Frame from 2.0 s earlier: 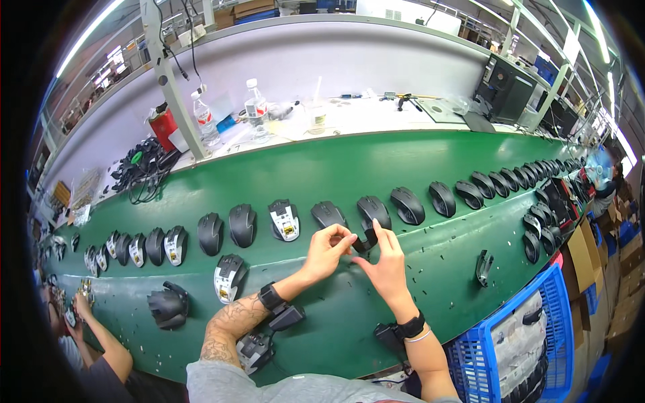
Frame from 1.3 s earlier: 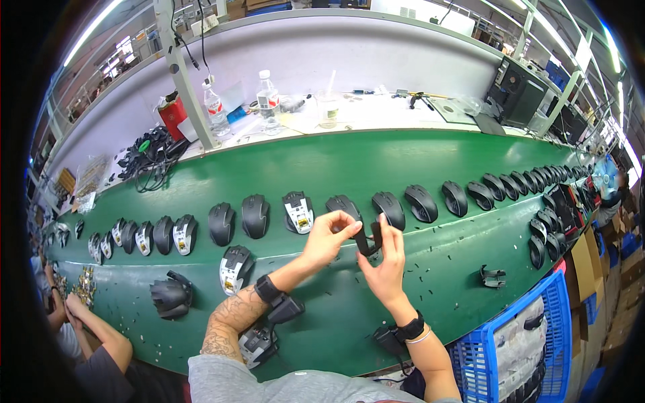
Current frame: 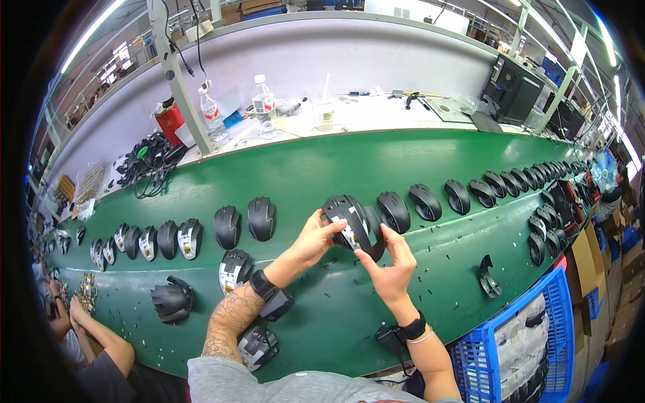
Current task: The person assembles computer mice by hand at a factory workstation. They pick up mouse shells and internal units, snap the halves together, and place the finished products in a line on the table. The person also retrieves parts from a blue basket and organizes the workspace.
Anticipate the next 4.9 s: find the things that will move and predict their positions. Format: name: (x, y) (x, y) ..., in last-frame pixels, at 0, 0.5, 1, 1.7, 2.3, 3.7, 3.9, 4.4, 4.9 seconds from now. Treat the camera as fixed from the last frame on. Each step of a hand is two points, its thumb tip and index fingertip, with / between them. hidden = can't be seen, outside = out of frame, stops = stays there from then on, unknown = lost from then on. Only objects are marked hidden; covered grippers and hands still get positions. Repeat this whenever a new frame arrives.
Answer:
black mouse top shell: (374, 234) (360, 234) (348, 226) (343, 224) (334, 221) (328, 228) stops
black and white mouse body: (345, 226) (357, 237) (345, 230) (341, 228) (334, 223) (329, 230) stops
black mouse top shell: (488, 277) (488, 277) (488, 277) (488, 277) (459, 234) (332, 284) (306, 292) (284, 290) (267, 299)
black and white mouse body: (258, 347) (258, 347) (258, 347) (258, 347) (258, 347) (252, 347) (234, 332) (276, 284) (277, 296)
left hand: (344, 220)/(338, 208) (361, 240)/(348, 218) (352, 235)/(334, 208) (332, 218)/(339, 221) (337, 222)/(329, 201) (259, 359)/(236, 332) (257, 339)/(224, 316) (267, 280)/(277, 267) (290, 298)/(269, 279)
right hand: (360, 250)/(384, 227) (358, 252)/(376, 227) (377, 239)/(367, 242) (452, 241)/(472, 222) (447, 235)/(455, 216) (346, 256)/(346, 237) (332, 268)/(332, 246) (308, 294)/(317, 254) (295, 316)/(290, 281)

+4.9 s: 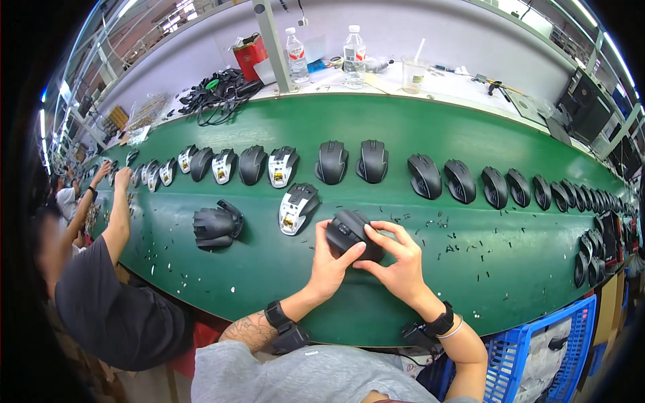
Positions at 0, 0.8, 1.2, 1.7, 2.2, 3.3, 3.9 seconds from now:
black mouse top shell: (355, 234) (341, 233) (350, 240) (383, 208) (431, 173) hidden hidden
black and white mouse body: (352, 238) (338, 238) (348, 245) (382, 214) (420, 171) hidden hidden
left hand: (360, 245)/(340, 222) (350, 245)/(342, 221) (310, 219)/(341, 224) (329, 230)/(363, 257) (324, 235)/(344, 248) (408, 280)/(409, 276) (321, 248)/(323, 247)
right hand: (359, 266)/(367, 226) (368, 243)/(364, 241) (352, 262)/(365, 221) (386, 222)/(396, 210) (390, 165)/(405, 154) (531, 391)/(539, 399) outside

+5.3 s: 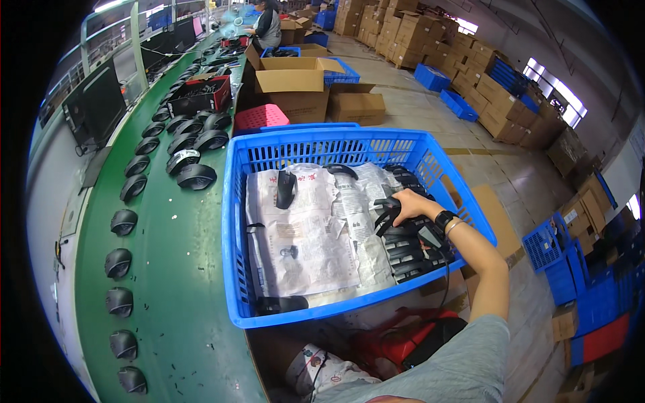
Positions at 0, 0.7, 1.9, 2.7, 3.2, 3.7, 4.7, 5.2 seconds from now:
bunch of black mouse shells: (395, 218) (396, 227) (409, 264) (414, 274) (422, 257) (298, 195) (189, 313) (189, 313)
bunch of black mouse shells: (411, 183) (411, 183) (411, 183) (411, 183) (411, 183) (411, 183) (411, 183) (414, 197)
right hand: (396, 225)/(390, 199) (398, 234)/(391, 200) (412, 266)/(394, 238) (416, 282)/(397, 267) (424, 261)/(408, 249) (308, 214)/(274, 187) (214, 322)/(181, 279) (400, 188)/(404, 160)

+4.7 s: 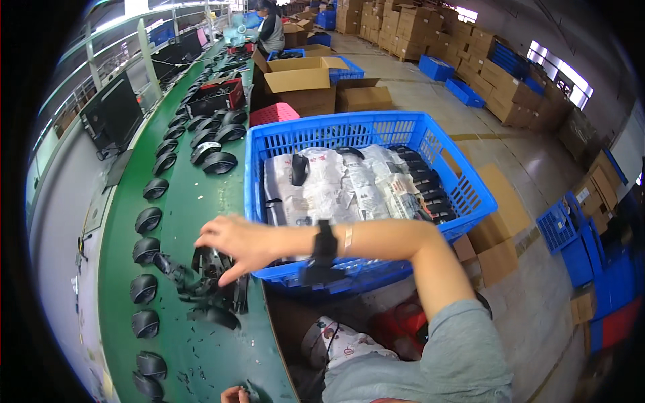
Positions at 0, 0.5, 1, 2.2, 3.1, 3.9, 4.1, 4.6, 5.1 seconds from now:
bunch of black mouse shells: (425, 183) (416, 173) (408, 167) (430, 183) (431, 193) (437, 202) (435, 198) (441, 224) (442, 224)
right hand: (232, 280)/(204, 241) (403, 166)/(404, 141) (409, 157)/(398, 147) (434, 181)/(421, 167) (448, 198)/(421, 173) (444, 208)/(431, 187) (444, 205)/(431, 184) (456, 229)/(439, 211) (456, 227)/(443, 219)

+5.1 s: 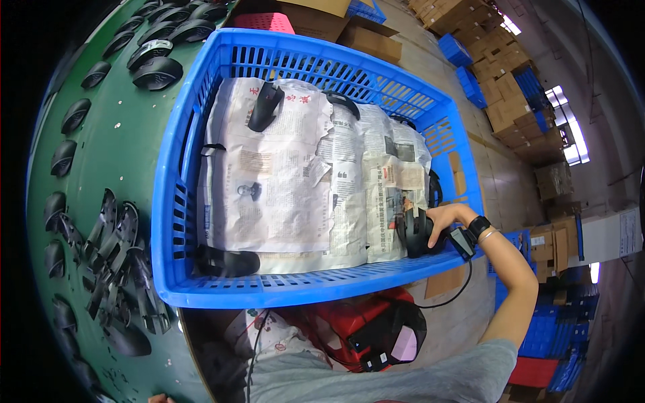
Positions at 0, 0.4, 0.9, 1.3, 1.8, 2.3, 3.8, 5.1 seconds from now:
bunch of black mouse shells: (416, 232) (412, 235) (427, 212) (247, 129) (91, 273) (83, 292) (78, 291) (78, 291)
left hand: (166, 395)/(167, 397) (168, 396)/(166, 396) (174, 395)/(170, 392) (178, 392)/(173, 391) (178, 386)/(174, 384) (177, 384)/(173, 382) unknown
right hand: (433, 248)/(419, 225) (431, 246)/(419, 231) (435, 223)/(423, 199) (292, 170)/(236, 94) (102, 301)/(72, 252) (101, 297)/(59, 275) unknown

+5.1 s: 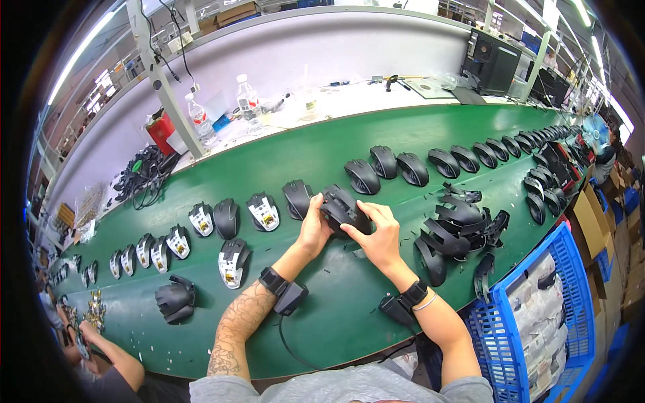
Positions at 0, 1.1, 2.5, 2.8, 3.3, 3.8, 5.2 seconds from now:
black mouse top shell: (348, 210) (334, 206) (344, 181) (365, 180) stops
black and white mouse body: (344, 214) (332, 210) (345, 183) (365, 181) stops
black mouse top shell: hidden hidden hidden (441, 204) (436, 206) (424, 191) (341, 215)
black and white mouse body: (263, 212) (263, 212) (263, 212) (263, 212) (263, 212) (263, 212) (317, 219)
left hand: (319, 195)/(337, 193) (340, 211)/(322, 190) (360, 183)/(346, 174) (421, 209)/(420, 196) (424, 207)/(423, 203) (408, 176)/(411, 180) (315, 200)/(321, 197)
right hand: (346, 227)/(361, 201) (365, 210)/(358, 214) (434, 225)/(432, 220) (447, 212)/(440, 200) (435, 211)/(434, 188) (423, 204)/(427, 173) (340, 237)/(354, 200)

